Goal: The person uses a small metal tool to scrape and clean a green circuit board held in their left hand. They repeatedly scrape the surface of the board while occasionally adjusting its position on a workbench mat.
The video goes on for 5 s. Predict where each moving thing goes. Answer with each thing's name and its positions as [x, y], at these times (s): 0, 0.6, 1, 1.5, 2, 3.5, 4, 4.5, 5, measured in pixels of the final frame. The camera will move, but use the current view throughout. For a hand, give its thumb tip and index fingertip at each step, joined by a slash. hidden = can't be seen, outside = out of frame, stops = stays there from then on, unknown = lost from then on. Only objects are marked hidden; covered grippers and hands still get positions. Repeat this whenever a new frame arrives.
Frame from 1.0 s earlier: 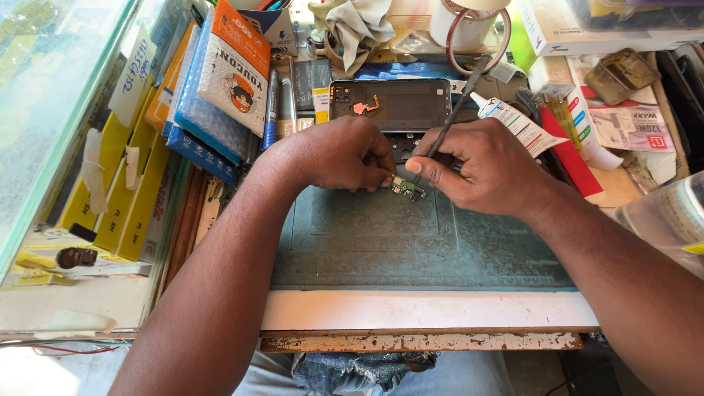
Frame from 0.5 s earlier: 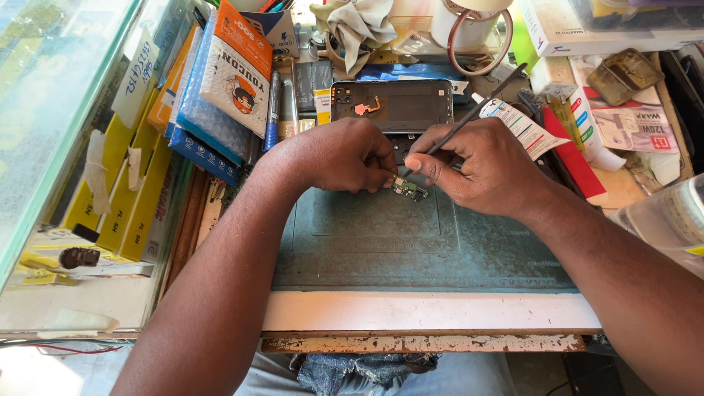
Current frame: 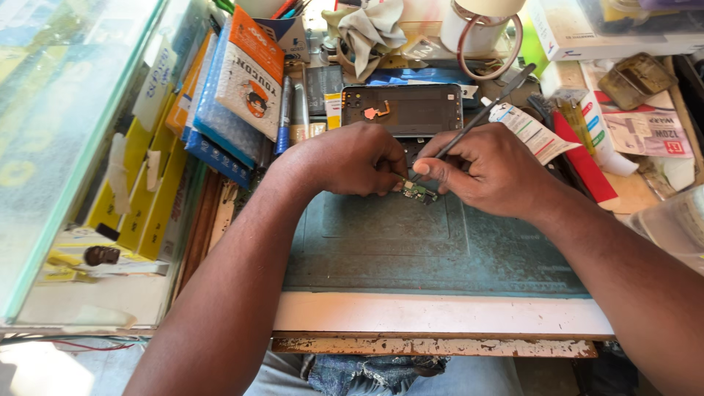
thin dark metal scraping tool: [474, 122] [474, 126] [496, 125] [479, 138] [470, 144] [487, 107] [452, 138] [446, 148] [448, 173]
left hand: [391, 186]/[395, 183] [392, 185]/[407, 178] [390, 179]/[404, 177] stops
right hand: [420, 168]/[420, 166] [419, 167]/[424, 167] [426, 164]/[429, 168] [420, 178]/[428, 179] [416, 181]/[421, 180] [464, 127]/[460, 129] [431, 157]/[432, 151] [426, 164]/[429, 159] [424, 196]/[423, 179]

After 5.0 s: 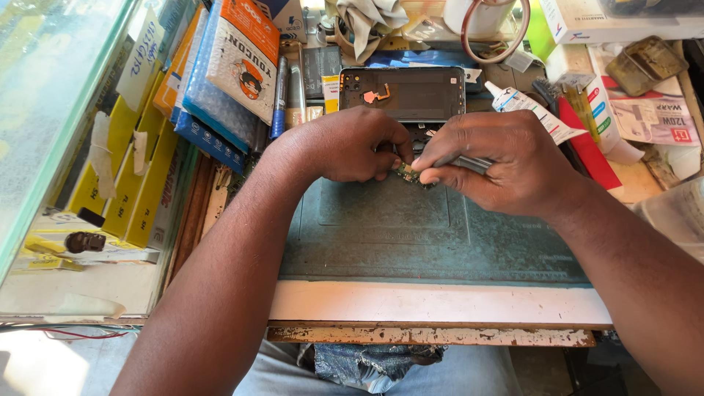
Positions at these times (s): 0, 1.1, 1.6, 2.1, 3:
thin dark metal scraping tool: [453, 161] [443, 133] [449, 121] [448, 121] [444, 124]
left hand: [390, 163]/[407, 162] [398, 199]/[396, 166] [395, 197]/[397, 173] [391, 197]/[395, 172] [394, 202]/[396, 178]
right hand: [427, 184]/[427, 166] [428, 152]/[422, 142] [431, 149]/[431, 144] [434, 150]/[427, 145] [425, 153]/[424, 146]

